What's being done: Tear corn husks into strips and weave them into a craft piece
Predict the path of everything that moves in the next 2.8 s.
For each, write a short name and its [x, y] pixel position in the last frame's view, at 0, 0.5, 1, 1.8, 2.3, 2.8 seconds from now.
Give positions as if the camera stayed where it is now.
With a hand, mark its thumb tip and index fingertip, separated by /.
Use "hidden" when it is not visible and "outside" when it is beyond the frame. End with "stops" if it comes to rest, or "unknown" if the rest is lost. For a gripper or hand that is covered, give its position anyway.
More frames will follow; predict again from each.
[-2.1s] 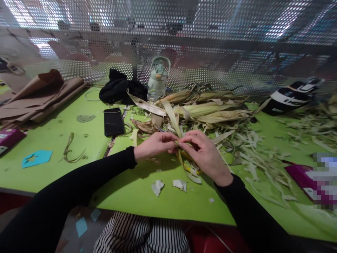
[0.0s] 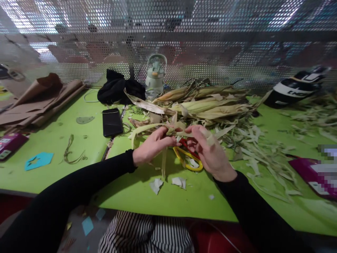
woven corn husk strips: [175, 134] [174, 139] [170, 131] [181, 144] [178, 153] [182, 151]
left hand: [178, 137]/[180, 132] [174, 130]/[181, 141] unknown
right hand: [191, 125]/[186, 133] [188, 126]/[188, 133] [167, 142]/[173, 151] [183, 131]/[183, 138] [170, 142]/[177, 149] [179, 134]/[180, 137]

